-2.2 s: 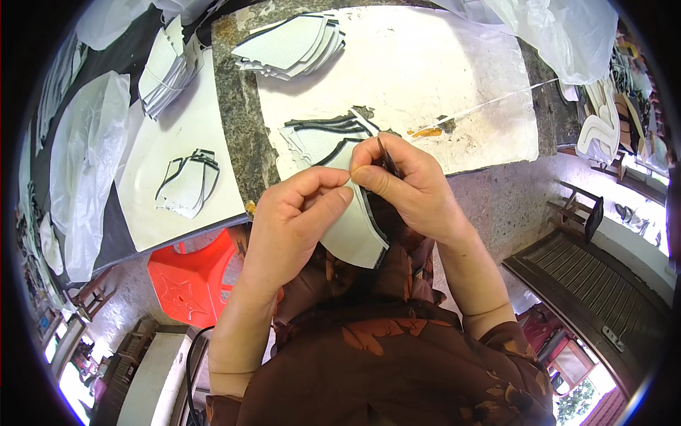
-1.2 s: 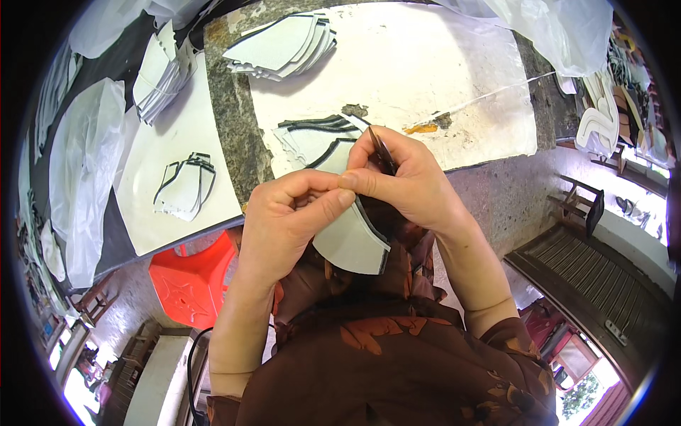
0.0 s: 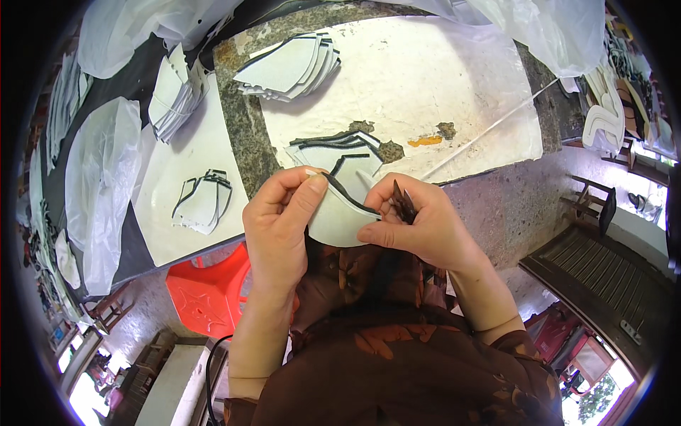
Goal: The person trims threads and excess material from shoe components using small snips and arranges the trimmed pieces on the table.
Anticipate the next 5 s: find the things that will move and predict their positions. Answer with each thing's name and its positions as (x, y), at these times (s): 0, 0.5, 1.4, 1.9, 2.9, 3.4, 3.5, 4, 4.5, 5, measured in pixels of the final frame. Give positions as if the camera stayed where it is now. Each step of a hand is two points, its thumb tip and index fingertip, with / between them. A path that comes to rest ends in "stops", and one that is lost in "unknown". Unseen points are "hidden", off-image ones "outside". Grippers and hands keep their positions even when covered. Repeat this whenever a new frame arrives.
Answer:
small dark thread snips: (404, 204) (404, 201) (417, 193) (384, 166) (390, 177) (391, 181) (388, 186) (391, 186) (390, 197) (396, 194)
long thin white tape strip: (463, 148) (462, 147) (470, 155) (464, 124) (464, 115) (457, 123) (458, 125) stops
pale grey black-edged shoe piece: (339, 216) (335, 216) (334, 204) (345, 203) (337, 199) (332, 202) (332, 209) (331, 211) (329, 214) (338, 219)
left hand: (316, 180)/(317, 171) (302, 181)/(305, 171) (291, 171)/(298, 164) (320, 174)/(320, 165) (307, 166)/(309, 155) (284, 176)/(296, 164) (301, 180)/(296, 164) (284, 178)/(294, 181) (328, 205)/(309, 182) (348, 222)/(340, 206)
right hand: (356, 239)/(370, 213) (356, 236)/(358, 207) (363, 225)/(365, 187) (346, 179)/(357, 183) (376, 199)/(368, 193) (364, 200)/(367, 199) (360, 203)/(363, 202) (361, 208)/(365, 205) (361, 213)/(361, 207) (365, 210)/(367, 198)

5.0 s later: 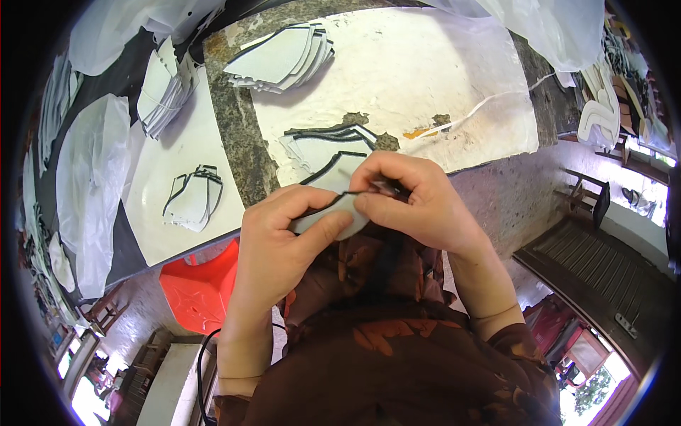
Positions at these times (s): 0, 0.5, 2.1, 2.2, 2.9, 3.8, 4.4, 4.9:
small dark thread snips: (392, 187) (396, 185) (385, 218) (386, 215) (445, 125) (348, 149) (343, 150) (368, 146)
long thin white tape strip: (454, 122) (461, 135) (435, 148) (433, 149) (477, 98) (432, 116) (432, 119) (446, 113)
pale grey black-edged shoe piece: (332, 214) (323, 206) (199, 196) stops
left hand: (343, 217)/(334, 201) (340, 199)/(332, 189) (327, 222)/(323, 214) (326, 226)/(322, 215) (311, 172)/(303, 156) (327, 206)/(334, 178) (324, 200)/(331, 178) (325, 198)/(329, 175)
right hand: (359, 204)/(362, 192) (353, 193)/(358, 176) (358, 236)/(344, 225) (355, 228)/(346, 218) (410, 138)/(407, 143) (331, 151)/(340, 147) (336, 153)/(340, 146) (348, 143)/(355, 141)

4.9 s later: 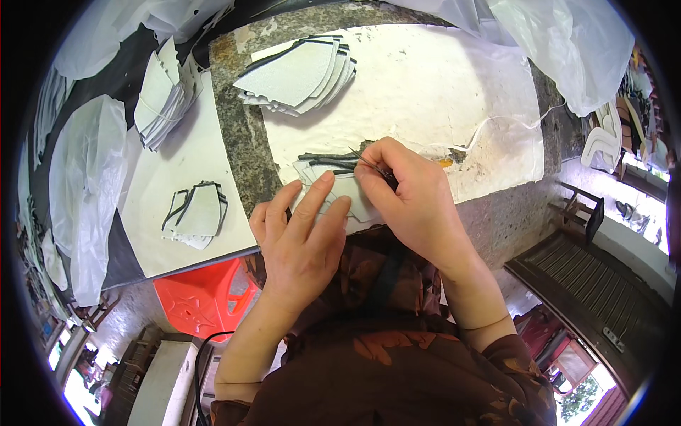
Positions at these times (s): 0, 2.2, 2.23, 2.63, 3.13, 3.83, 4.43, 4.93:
small dark thread snips: (384, 175) (403, 170) (403, 171) (402, 173) (409, 170) (400, 164) (415, 169) (404, 176)
long thin white tape strip: (466, 148) (474, 129) (474, 129) (473, 128) (475, 124) (474, 123) (480, 128) (484, 132)
left hand: (335, 221)/(342, 200) (352, 214)/(347, 182) (352, 214)/(347, 182) (351, 213)/(352, 183) (347, 217)/(364, 186) (350, 215)/(363, 180) (352, 212)/(317, 159) (354, 214)/(312, 157)
right hand: (364, 170)/(371, 168) (386, 170)/(392, 171) (385, 170)/(391, 171) (385, 172)/(391, 174) (393, 171)/(398, 169) (393, 161)/(397, 159) (391, 185)/(392, 164) (387, 195)/(382, 173)

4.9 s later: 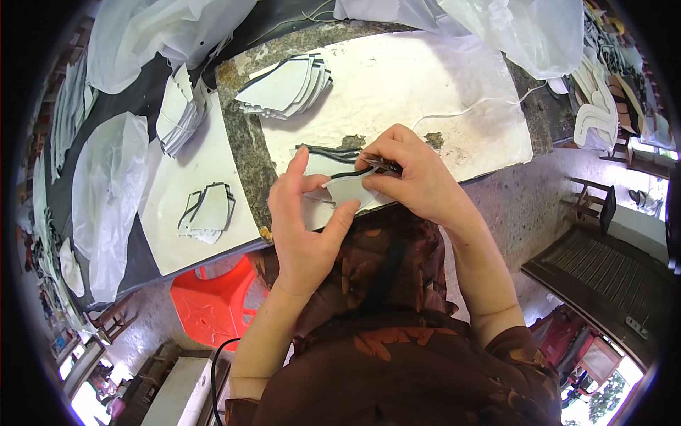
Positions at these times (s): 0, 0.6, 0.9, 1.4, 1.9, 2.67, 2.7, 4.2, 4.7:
small dark thread snips: (385, 165) (395, 176) (405, 175) (388, 183) (387, 181) (388, 171) (391, 174) hidden hidden
long thin white tape strip: (453, 115) (459, 124) (451, 128) (448, 129) (444, 125) (443, 121) (445, 124) (554, 179) (409, 166)
pale grey black-edged shoe piece: (354, 191) (355, 207) (343, 224) (352, 218) (358, 215) (349, 227) (347, 231) (204, 215) (204, 215)
left hand: (344, 202)/(300, 152) (339, 202)/(333, 177) (348, 220)/(343, 215) (357, 209)/(359, 191) (366, 203)/(368, 186) (356, 220)/(360, 201) (344, 224)/(348, 204) (331, 215)/(321, 159) (327, 207)/(340, 198)
right hand: (372, 183)/(366, 164) (370, 200)/(370, 195) (389, 190)/(370, 174) (397, 187)/(371, 171) (377, 192)/(379, 180) (363, 193)/(360, 172) (362, 198)/(360, 178) (424, 261)/(404, 293) (354, 259)/(351, 250)

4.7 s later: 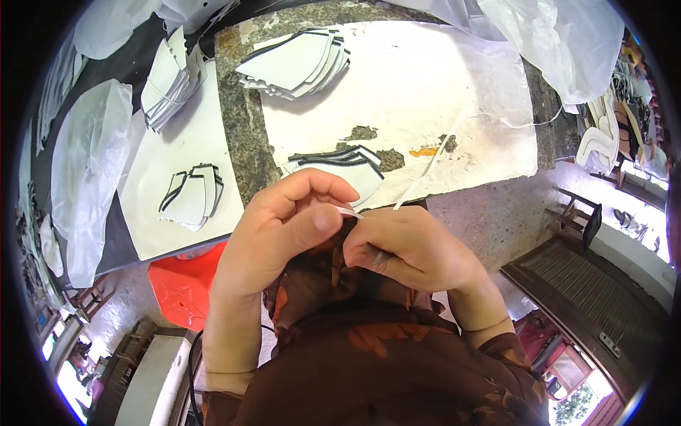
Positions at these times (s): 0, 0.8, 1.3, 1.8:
small dark thread snips: hidden (400, 179) (340, 154) (342, 156)
long thin white tape strip: (428, 170) (450, 130) stops
left hand: (336, 207)/(347, 195) (322, 212)/(326, 192) stops
right hand: (356, 263)/(354, 253) (359, 180)/(365, 178) (324, 161)/(336, 156) (327, 163)/(337, 155)

